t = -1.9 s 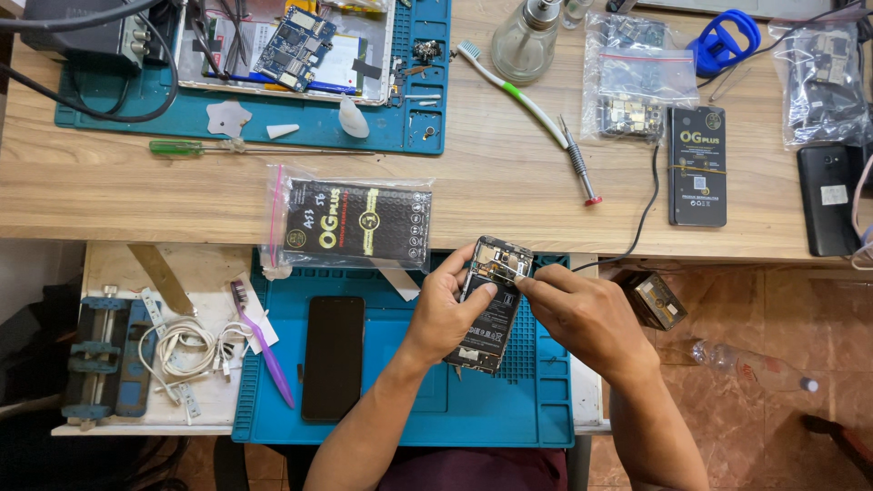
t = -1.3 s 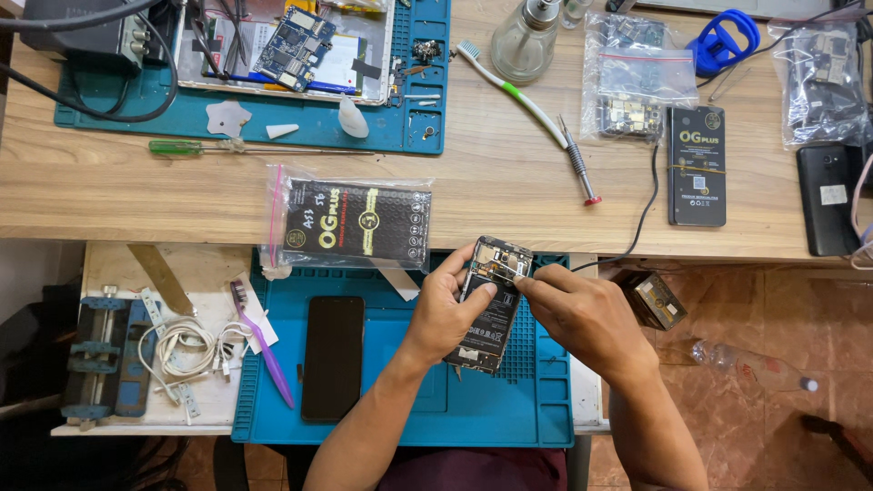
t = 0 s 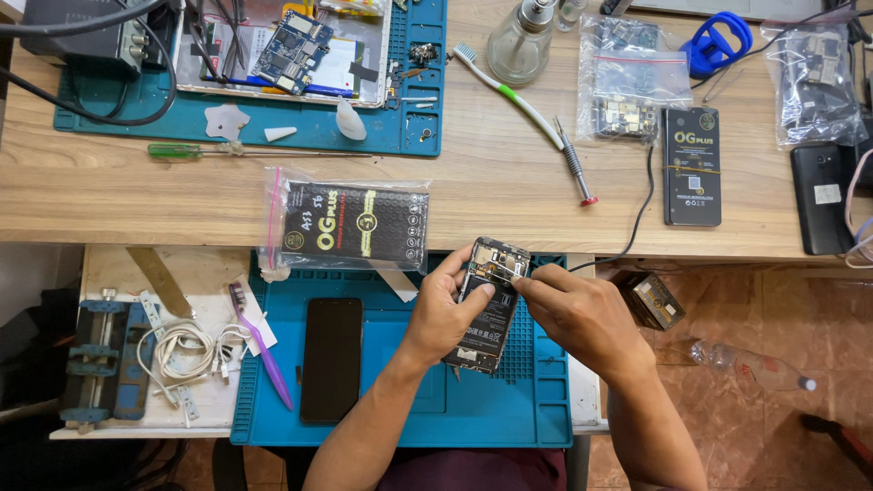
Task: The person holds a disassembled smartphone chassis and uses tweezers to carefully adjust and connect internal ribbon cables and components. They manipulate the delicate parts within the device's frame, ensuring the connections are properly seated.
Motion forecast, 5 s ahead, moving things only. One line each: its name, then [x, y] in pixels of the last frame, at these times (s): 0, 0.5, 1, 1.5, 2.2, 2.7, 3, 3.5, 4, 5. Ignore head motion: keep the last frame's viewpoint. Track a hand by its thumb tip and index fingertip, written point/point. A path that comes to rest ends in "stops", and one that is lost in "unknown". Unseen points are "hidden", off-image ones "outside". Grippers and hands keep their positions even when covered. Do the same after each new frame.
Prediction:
opened smartphone chassis: [487, 306] [487, 305] [486, 307] [480, 302] [498, 290] [515, 279] [493, 306] [461, 307] [429, 290] [475, 225]
curved metal tweezers: [509, 278] [508, 278] [508, 280] [568, 258] [525, 288] [565, 278] [522, 310] [508, 194] [490, 196] [490, 196]
black charging cable: [633, 239] [633, 239] [633, 239] [633, 239] [633, 239] [633, 239] [633, 239] [633, 239] [626, 254] [644, 254]
left hand: [495, 284]/[493, 237] [494, 284]/[492, 237] [495, 287]/[493, 240] [485, 286]/[478, 239] [421, 280]/[490, 251] [476, 288]/[465, 242] [500, 300]/[488, 257] [451, 295]/[462, 260] [407, 277]/[422, 232] [441, 207]/[481, 197]
right hand: [532, 290]/[518, 289] [532, 290]/[518, 289] [532, 291]/[518, 289] [565, 269]/[568, 254] [484, 316]/[526, 268] [541, 296]/[574, 262] [490, 328]/[520, 291] [512, 202]/[502, 185] [539, 288]/[542, 286] [578, 298]/[578, 291]

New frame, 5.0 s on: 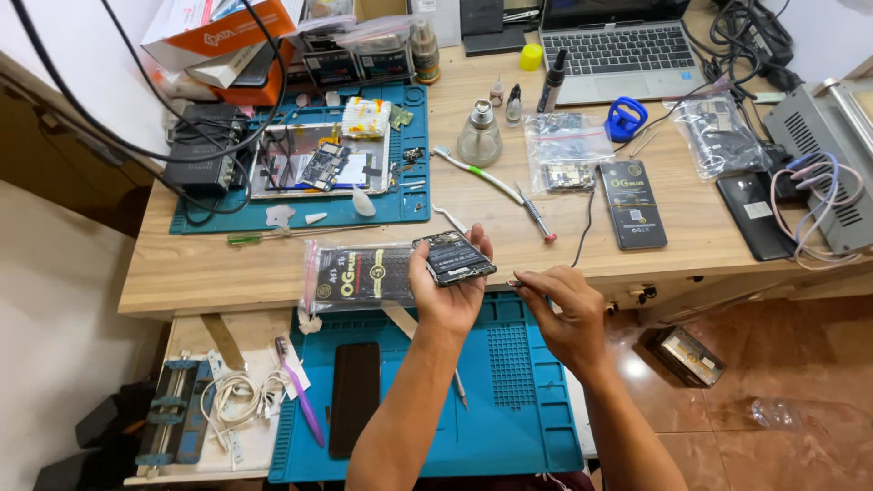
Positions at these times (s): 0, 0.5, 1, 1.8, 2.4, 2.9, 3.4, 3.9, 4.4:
opened smartphone chassis: [454, 258] [488, 226] [486, 217] [482, 213] [485, 217] [487, 217] [475, 217] [476, 219] [496, 212]
black charging cable: [577, 256] [584, 248] [591, 251] [584, 256] [577, 259] [577, 259] [585, 250] [587, 247] [599, 252]
left hand: [425, 244]/[457, 239] [463, 207]/[488, 199] [462, 207]/[481, 186] [471, 214]/[469, 180] [477, 224]/[484, 192] [482, 224]/[497, 198] [460, 213]/[459, 187] [461, 214]/[458, 190] [526, 214]/[481, 195]
right hand: [519, 285]/[514, 276] [556, 267]/[544, 267] [536, 260]/[529, 265] [532, 264]/[524, 275] [534, 269]/[525, 282] [535, 269]/[527, 281] [528, 265]/[525, 271] [523, 269]/[530, 260] [539, 259]/[538, 263]

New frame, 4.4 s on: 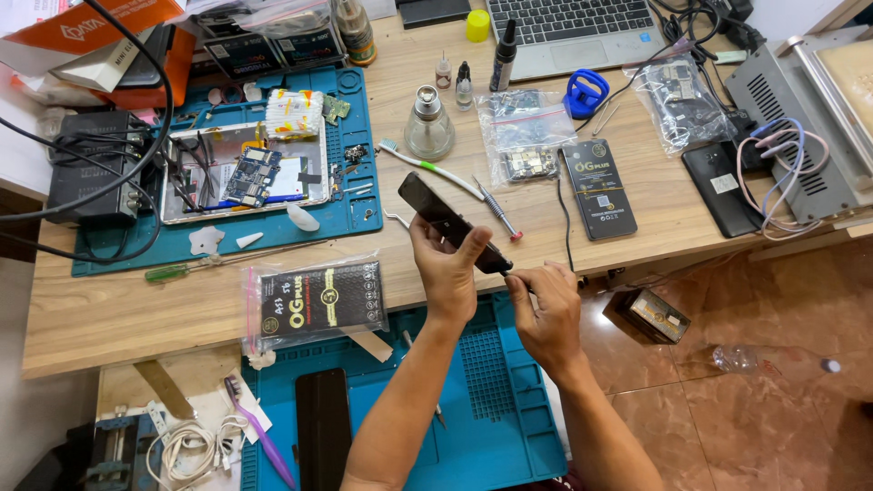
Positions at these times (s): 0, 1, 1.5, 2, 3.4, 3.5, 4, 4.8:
opened smartphone chassis: [454, 224] [464, 228] [461, 231] [427, 268] [425, 255] stops
black charging cable: [570, 256] [575, 256] [581, 259] [579, 283] [556, 275] [555, 268] [552, 263] [561, 272]
left hand: [487, 225]/[436, 204] [502, 231]/[447, 208] [496, 234]/[446, 211] [451, 262]/[415, 242] [418, 262]/[432, 229] [415, 260]/[432, 227] [442, 264]/[422, 226] [473, 261]/[409, 232]
right hand: [507, 276]/[506, 279] [506, 284]/[512, 279] [506, 291]/[513, 283] [488, 314]/[494, 307] [473, 315]/[476, 310] [470, 313]/[475, 308] [472, 308]/[476, 302] [476, 309]/[480, 302]

